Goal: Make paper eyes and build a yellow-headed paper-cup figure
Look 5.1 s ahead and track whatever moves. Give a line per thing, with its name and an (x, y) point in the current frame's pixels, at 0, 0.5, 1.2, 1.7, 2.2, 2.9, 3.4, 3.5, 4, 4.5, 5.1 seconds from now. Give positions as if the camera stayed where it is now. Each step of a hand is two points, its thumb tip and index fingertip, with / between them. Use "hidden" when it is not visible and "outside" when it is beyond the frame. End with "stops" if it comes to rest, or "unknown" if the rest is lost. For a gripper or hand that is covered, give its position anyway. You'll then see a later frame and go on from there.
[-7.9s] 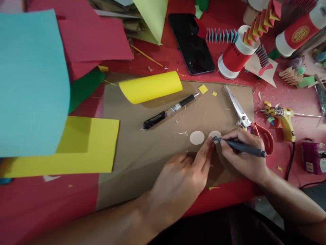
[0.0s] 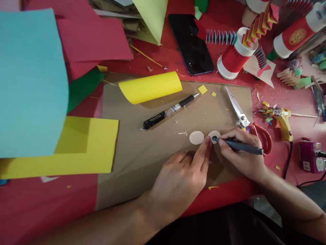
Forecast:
blue-grey marker pen: (240, 146) (242, 145) (243, 143) (256, 138) (260, 136) (252, 150) (229, 155) (234, 157) (231, 154) (224, 154) (224, 154)
left hand: (195, 157)/(209, 146) (196, 156)/(211, 145) (192, 158)/(210, 145) (188, 151)/(207, 141) (178, 149)/(198, 134) (192, 159)/(199, 147) (187, 159)/(198, 146) (187, 159)/(199, 146) (183, 161)/(199, 147) (181, 159)/(199, 149) (182, 161)/(201, 150)
right hand: (220, 140)/(220, 143) (224, 139)/(224, 144) (225, 137)/(226, 143) (235, 131)/(236, 136) (240, 127)/(237, 132) (228, 141)/(230, 143) (212, 147)/(211, 149) (214, 150)/(216, 152) (213, 144)/(213, 147) (209, 145)/(209, 149) (208, 145)/(208, 150)

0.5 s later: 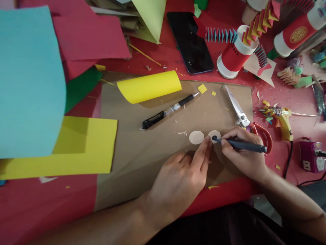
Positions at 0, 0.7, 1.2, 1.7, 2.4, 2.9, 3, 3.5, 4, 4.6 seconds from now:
blue-grey marker pen: (242, 145) (244, 143) (256, 138) (260, 136) (253, 149) (229, 155) (234, 157) (231, 154) (224, 154) (224, 154)
left hand: (196, 156)/(211, 145) (192, 157)/(210, 145) (188, 151)/(207, 141) (177, 149)/(198, 134) (192, 158)/(198, 147) (187, 159)/(198, 146) (187, 159)/(199, 146) (182, 161)/(199, 147) (181, 159)/(199, 148) (182, 161)/(201, 150)
right hand: (224, 139)/(224, 144) (225, 137)/(226, 143) (235, 131)/(237, 136) (241, 126)/(237, 132) (228, 141)/(230, 142) (211, 147)/(211, 149) (214, 150)/(216, 152) (213, 143)/(213, 147) (209, 145)/(209, 149) (208, 144)/(208, 150)

